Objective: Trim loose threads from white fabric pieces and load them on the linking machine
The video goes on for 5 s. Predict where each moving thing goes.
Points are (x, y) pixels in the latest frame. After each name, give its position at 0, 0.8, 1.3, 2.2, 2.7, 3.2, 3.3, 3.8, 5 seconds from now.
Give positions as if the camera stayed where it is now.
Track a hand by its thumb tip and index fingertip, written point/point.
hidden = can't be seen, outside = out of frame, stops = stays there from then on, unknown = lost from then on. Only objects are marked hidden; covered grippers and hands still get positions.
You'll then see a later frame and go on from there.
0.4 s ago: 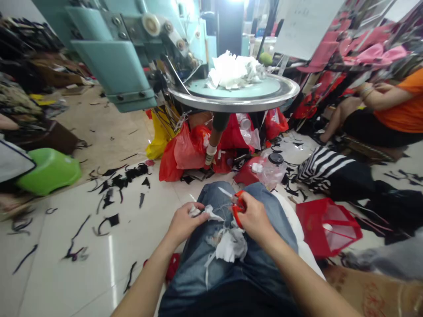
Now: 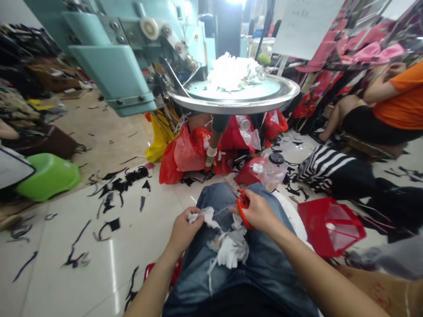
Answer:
red-handled scissors: (241, 205) (257, 243) (242, 238) (271, 213) (248, 192) (239, 204) (250, 203) (238, 227) (239, 236)
small bunch of white fabric pieces: (200, 217) (187, 223) (192, 226) (138, 247) (187, 215) (210, 210) (199, 206) (181, 198) hidden
white fabric pieces with loose threads: (231, 248) (231, 248) (231, 248) (231, 248) (231, 248) (231, 248) (231, 248) (231, 248) (235, 262)
left hand: (204, 217)/(202, 217) (194, 223)/(188, 224) (197, 227)/(191, 227) (147, 244)/(147, 237) (209, 212)/(204, 208) (218, 207)/(212, 211) (207, 203)/(201, 207) (192, 197)/(184, 197) (225, 265)/(227, 265)
right hand: (229, 209)/(236, 203) (240, 239)/(251, 257) (238, 242)/(244, 225) (257, 215)/(263, 210) (232, 207)/(240, 203) (228, 214)/(237, 207) (235, 209)/(242, 205) (228, 246)/(232, 217) (237, 241)/(238, 235)

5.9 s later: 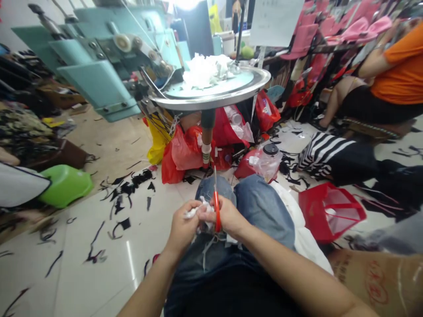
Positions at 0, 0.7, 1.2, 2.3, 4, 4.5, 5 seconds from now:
red-handled scissors: hidden (225, 198) (225, 209) (235, 188) (266, 225) (242, 213) (250, 195)
small bunch of white fabric pieces: (197, 212) (192, 204) (179, 199) (186, 195) (218, 65) hidden hidden
white fabric pieces with loose threads: (228, 238) (228, 238) (228, 238) (228, 238) (228, 238) (234, 230) (226, 236)
left hand: (202, 205)/(198, 208) (193, 201)/(186, 203) (184, 199)/(177, 200) (189, 200)/(191, 198) (225, 76)/(225, 54) (221, 223)/(224, 219) (208, 255)/(212, 256)

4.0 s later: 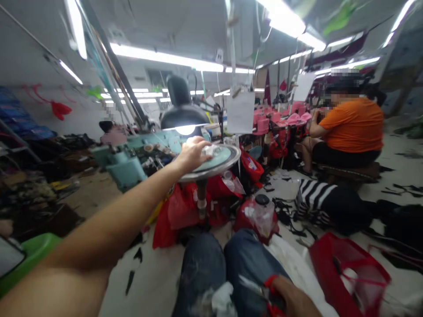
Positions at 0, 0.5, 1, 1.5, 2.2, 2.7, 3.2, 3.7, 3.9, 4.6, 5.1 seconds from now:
red-handled scissors: (266, 291) (239, 276) (242, 251) (243, 253) (232, 281) (237, 287) (239, 295) outside outside outside outside
white fabric pieces with loose threads: (222, 300) (231, 302) (223, 314) (220, 299) (214, 308) outside (223, 307) (210, 295) (212, 293) (205, 287) (201, 286)
left hand: (212, 156)/(211, 144) (217, 293)/(221, 287) outside outside (199, 302)/(199, 305) outside/(214, 310) (213, 307)/(216, 310) (196, 277)/(196, 285) (198, 278)/(197, 286) (181, 271)/(179, 274) (180, 279)/(179, 282)
right hand: (264, 287)/(265, 279) (241, 282)/(239, 271) (237, 261)/(235, 251) (233, 267)/(241, 258) (229, 288)/(230, 281) (234, 295)/(237, 293) (227, 308)/(230, 293) (234, 301)/outside (235, 293)/outside (231, 294)/outside (209, 291)/outside

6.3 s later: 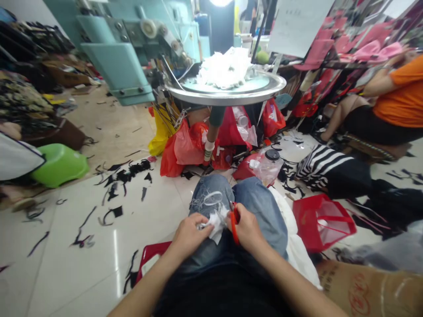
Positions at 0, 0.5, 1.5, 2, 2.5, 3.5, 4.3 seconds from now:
red-handled scissors: (233, 222) (240, 214) (228, 217) (240, 236) (237, 226) (230, 214) (225, 204)
white fabric pieces with loose threads: (216, 225) (210, 224) (207, 228) (201, 238) (200, 247) (199, 223) (187, 221)
left hand: (213, 226)/(210, 228) (206, 225)/(204, 220) (205, 220)/(200, 227) (200, 229)/(198, 232) (198, 242)/(197, 249) (203, 227)/(199, 226) (192, 219)/(189, 221)
right hand: (225, 220)/(227, 216) (233, 212)/(236, 211) (224, 216)/(225, 213) (235, 239)/(236, 252) (231, 230)/(243, 244) (214, 223)/(223, 218) (222, 208)/(227, 204)

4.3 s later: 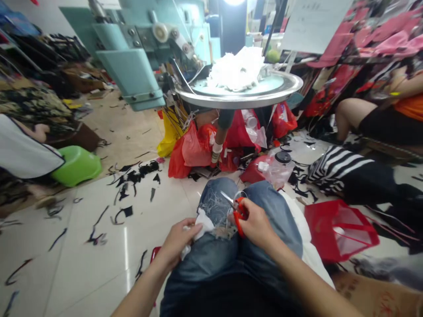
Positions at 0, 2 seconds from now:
red-handled scissors: (237, 211) (302, 57)
white fabric pieces with loose threads: (199, 228) (166, 114)
left hand: (203, 225)/(200, 227) (176, 114)/(169, 115)
right hand: (234, 216)/(239, 212) (295, 56)/(305, 52)

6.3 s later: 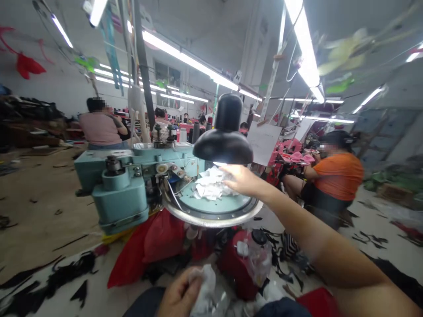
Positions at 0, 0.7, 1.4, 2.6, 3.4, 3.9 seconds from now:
white fabric pieces with loose threads: (204, 289) (228, 255) (197, 251) (228, 215) stops
left hand: (201, 272)/(205, 272) (226, 263)/(225, 257) (215, 255)/(215, 252) (210, 231)/(211, 232) stops
right hand: (229, 183)/(224, 173) (232, 273)/(227, 256) (241, 289)/(240, 267) (216, 228)/(244, 206) (213, 227)/(245, 203) (211, 229)/(246, 204)

